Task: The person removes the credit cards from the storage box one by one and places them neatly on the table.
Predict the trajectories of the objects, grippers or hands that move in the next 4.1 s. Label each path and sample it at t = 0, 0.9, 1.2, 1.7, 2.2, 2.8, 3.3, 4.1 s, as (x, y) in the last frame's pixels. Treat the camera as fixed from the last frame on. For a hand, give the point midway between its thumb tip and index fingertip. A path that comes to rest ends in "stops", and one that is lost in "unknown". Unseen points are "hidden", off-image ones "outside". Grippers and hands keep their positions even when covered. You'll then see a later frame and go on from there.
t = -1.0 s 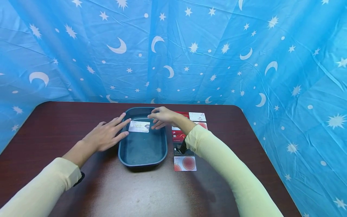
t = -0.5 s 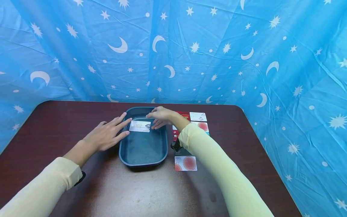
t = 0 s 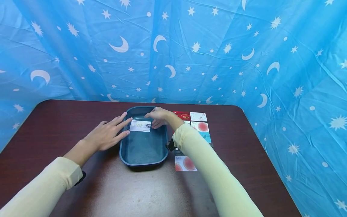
white patterned credit card: (140, 126) (139, 127) (139, 126) (139, 127) (138, 127) (137, 128) (140, 127) (148, 125)
right hand: (144, 115) (141, 115) (141, 116) (142, 118) (140, 121) (139, 121) (141, 121) (149, 119)

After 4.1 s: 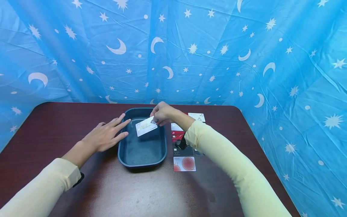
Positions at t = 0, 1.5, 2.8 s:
white patterned credit card: (146, 126) (178, 153) (208, 161)
right hand: (147, 120) (179, 146) (209, 156)

